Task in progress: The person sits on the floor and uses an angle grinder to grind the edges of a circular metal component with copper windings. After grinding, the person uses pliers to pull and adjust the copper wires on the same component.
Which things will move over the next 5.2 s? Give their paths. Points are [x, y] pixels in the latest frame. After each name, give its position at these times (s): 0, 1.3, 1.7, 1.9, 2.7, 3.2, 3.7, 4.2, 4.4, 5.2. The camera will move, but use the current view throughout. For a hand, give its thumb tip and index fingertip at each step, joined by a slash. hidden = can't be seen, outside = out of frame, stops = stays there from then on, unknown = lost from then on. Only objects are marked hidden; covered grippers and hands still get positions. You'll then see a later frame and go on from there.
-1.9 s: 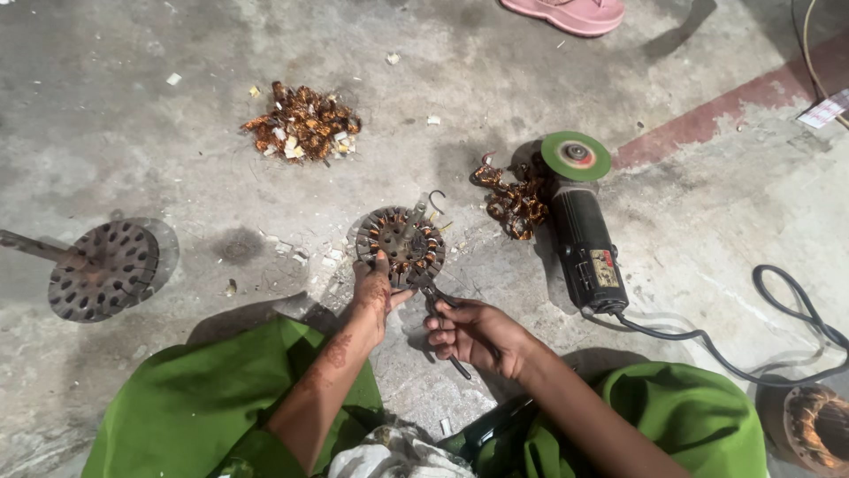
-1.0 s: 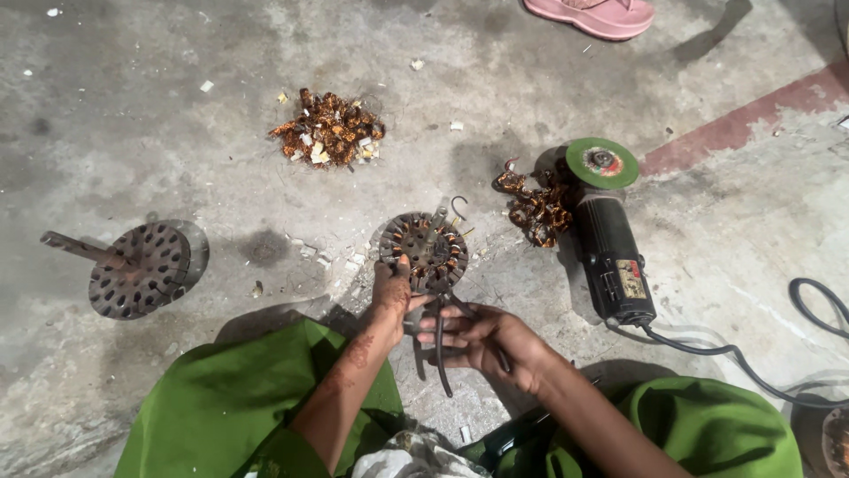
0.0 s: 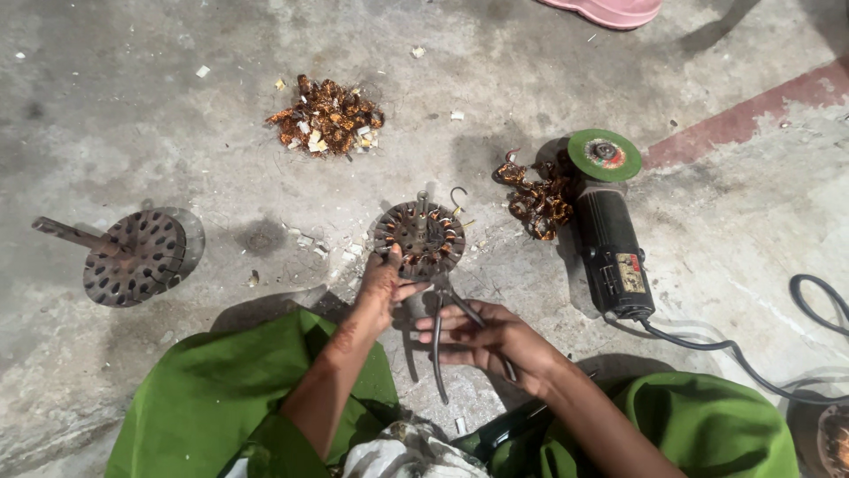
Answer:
round metal stator with shaft and copper windings: [419, 240] [421, 240] [420, 240] [422, 242] [422, 240] [430, 236] [438, 237] [427, 239] stops
dark metal pliers: [450, 316] [463, 302] [465, 303] [464, 306] [458, 302] [463, 301] [463, 299] [460, 306] [463, 306] [457, 313]
left hand: [396, 243]/[396, 255] [403, 247]/[399, 251] [402, 247]/[401, 251] [403, 248]/[393, 248] [400, 240]/[380, 236] [410, 242]/[400, 216] [415, 245]/[403, 221] [401, 242]/[394, 231] [406, 244]/[407, 239] [406, 242]/[395, 226]
right hand: [466, 340]/[443, 316] [491, 333]/[453, 307] [493, 331]/[456, 306] [484, 323]/[454, 307] [486, 300]/[436, 296] [485, 295]/[443, 297] [473, 276]/[461, 297] [469, 290]/[464, 312] [473, 294]/[468, 310] [477, 337]/[437, 310]

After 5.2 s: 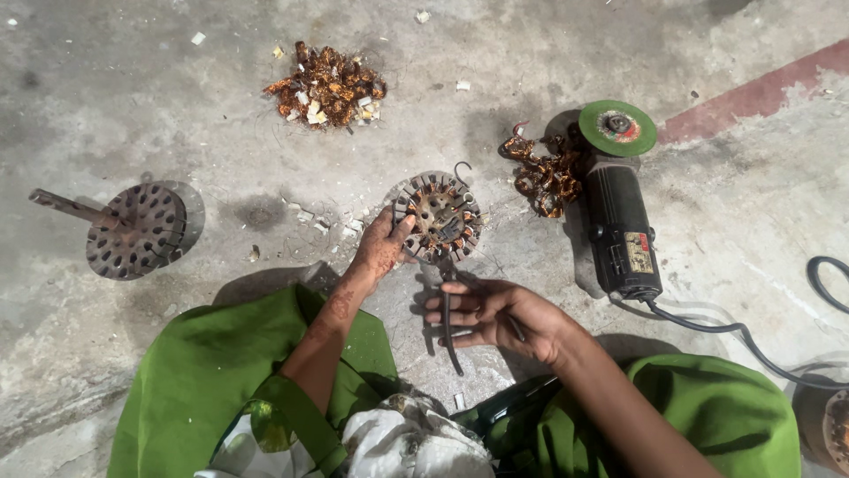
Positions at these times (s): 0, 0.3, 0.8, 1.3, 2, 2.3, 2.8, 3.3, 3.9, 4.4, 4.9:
dark metal pliers: [459, 291] [460, 290] [467, 289] [462, 292] [515, 283] [500, 281] [475, 293] [477, 290] stops
left hand: [410, 219]/[399, 203] [417, 221]/[411, 201] [427, 221]/[417, 195] [415, 219]/[412, 208] [417, 225]/[412, 216] [412, 219]/[410, 220] [410, 207]/[409, 210] [423, 219]/[408, 222] [420, 225]/[393, 238] [415, 218]/[391, 231] [419, 222]/[394, 228]
right hand: [478, 316]/[440, 287] [482, 308]/[444, 288] [478, 270]/[460, 289] [469, 271]/[473, 301] [515, 291]/[500, 286] [501, 318]/[485, 285] [503, 344]/[481, 312] [503, 322]/[472, 298] [496, 287]/[477, 287] [494, 315]/[473, 289] [490, 285]/[464, 283]

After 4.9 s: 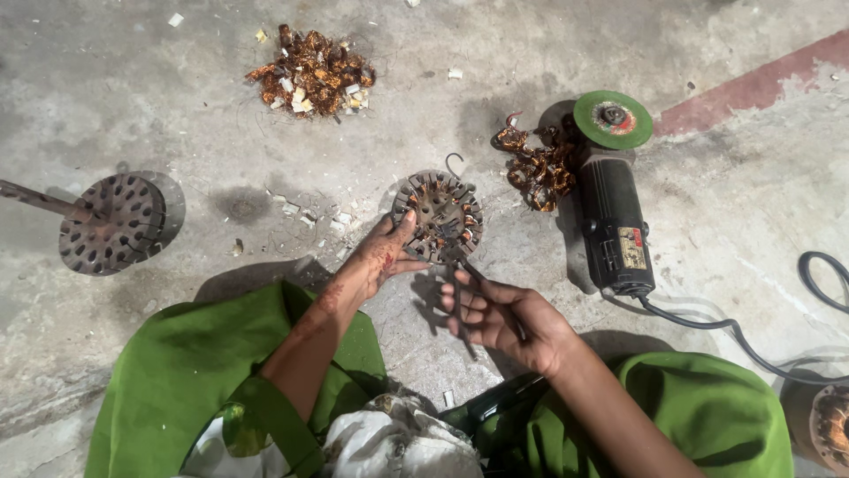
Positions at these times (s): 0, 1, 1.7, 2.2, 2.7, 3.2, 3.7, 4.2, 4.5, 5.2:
round metal stator with shaft and copper windings: [436, 218] [435, 216] [437, 217] [437, 218] [429, 228] [429, 246] [428, 232] [425, 233] [424, 232] [426, 246]
dark metal pliers: [468, 281] [450, 281] [443, 284] [450, 286] [448, 292] [446, 308] [458, 319] [455, 311] [455, 311] [445, 320]
left hand: [410, 215]/[385, 221] [403, 209]/[396, 220] [406, 208]/[411, 219] [411, 215]/[385, 227] [415, 221]/[422, 228] [427, 247]/[442, 235] [429, 231]/[434, 234] [424, 232]/[432, 232] [421, 233]/[426, 232] [431, 244]/[440, 234]
right hand: [482, 280]/[455, 278] [471, 311]/[434, 285] [476, 314]/[426, 286] [458, 278]/[440, 283] [455, 285]/[445, 290] [483, 285]/[448, 305] [478, 281]/[447, 309] [460, 287]/[442, 303] [464, 283]/[441, 302] [444, 329]/[425, 298]

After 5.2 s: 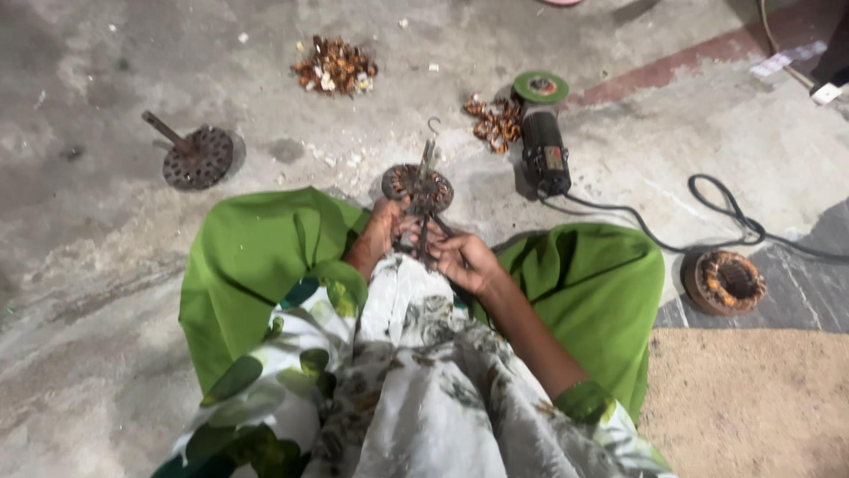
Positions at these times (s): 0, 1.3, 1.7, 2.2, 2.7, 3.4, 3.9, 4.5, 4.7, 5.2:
dark metal pliers: [430, 228] [434, 235] [446, 237] [445, 235] [450, 241] stops
left hand: [420, 183]/[427, 181] [408, 193]/[410, 192] [408, 195]/[414, 192] [393, 204]/[393, 192] [402, 188]/[406, 196] [411, 192]/[395, 183] [404, 188]/[414, 191] stops
right hand: [429, 233]/[415, 213] [442, 252]/[426, 234] [453, 258]/[435, 236] [455, 260]/[435, 244] [462, 269]/[445, 250] [464, 274]/[444, 254] [468, 259]/[451, 240] [469, 268]/[447, 252] [472, 260]/[450, 241] [469, 256]/[448, 245]

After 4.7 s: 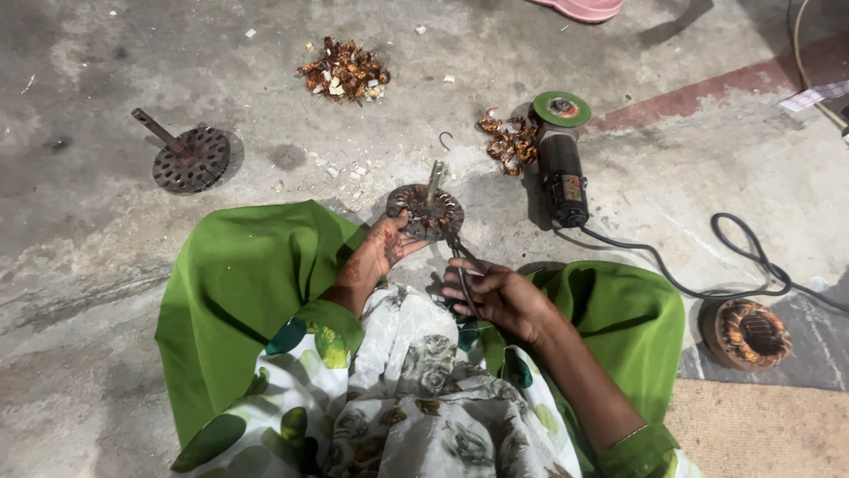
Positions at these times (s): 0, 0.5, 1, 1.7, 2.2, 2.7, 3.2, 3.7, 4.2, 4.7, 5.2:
dark metal pliers: [462, 262] [455, 263] [448, 265] [454, 263] [450, 259] [442, 267] [443, 258] [439, 252] [428, 250] [434, 247] [437, 254]
left hand: [413, 208]/[425, 205] [412, 206]/[418, 204] [414, 210]/[417, 206] [423, 210]/[414, 187] [419, 213]/[407, 195] [421, 211]/[413, 198] [422, 206]/[426, 204] [418, 208]/[428, 210] [419, 209]/[428, 213] [423, 208]/[425, 205] [422, 209]/[422, 205]
right hand: [474, 287]/[453, 264] [472, 283]/[450, 269] [473, 304]/[448, 280] [473, 260]/[470, 263] [457, 274]/[443, 262] [463, 289]/[434, 267] [459, 277]/[433, 257] [453, 295]/[427, 272] [454, 270]/[420, 250] [453, 257]/[434, 256] [455, 270]/[426, 251]

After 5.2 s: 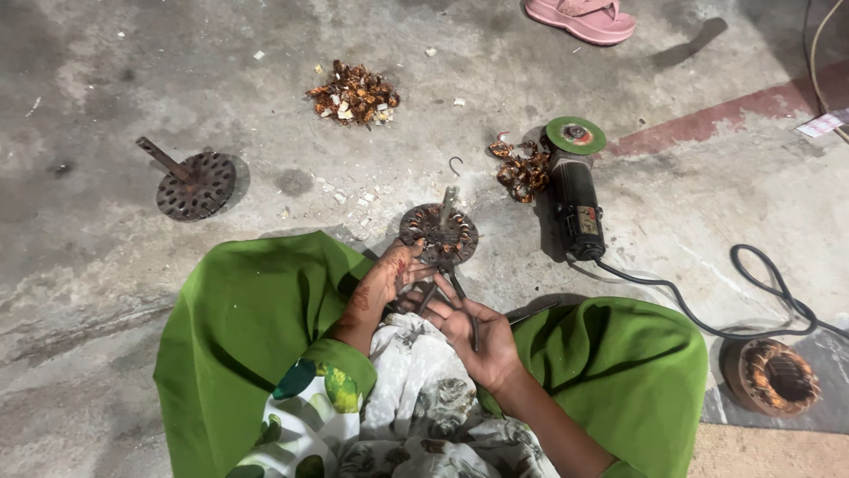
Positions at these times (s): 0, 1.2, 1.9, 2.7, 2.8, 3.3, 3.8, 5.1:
dark metal pliers: [446, 283] [449, 282] [461, 282] [466, 286] [470, 287] [460, 289] stops
left hand: [430, 233]/[430, 228] [433, 234]/[434, 219] [415, 222]/[419, 221] [437, 243]/[440, 229] [436, 248]/[428, 226] [436, 255]/[430, 238] [433, 257]/[427, 226] [429, 265]/[395, 230]
right hand: [463, 300]/[434, 278] [459, 283]/[439, 288] [469, 315]/[452, 289] [486, 327]/[460, 298] [489, 333]/[465, 302] [484, 328]/[457, 299] [488, 339]/[459, 310] [473, 299]/[457, 300]

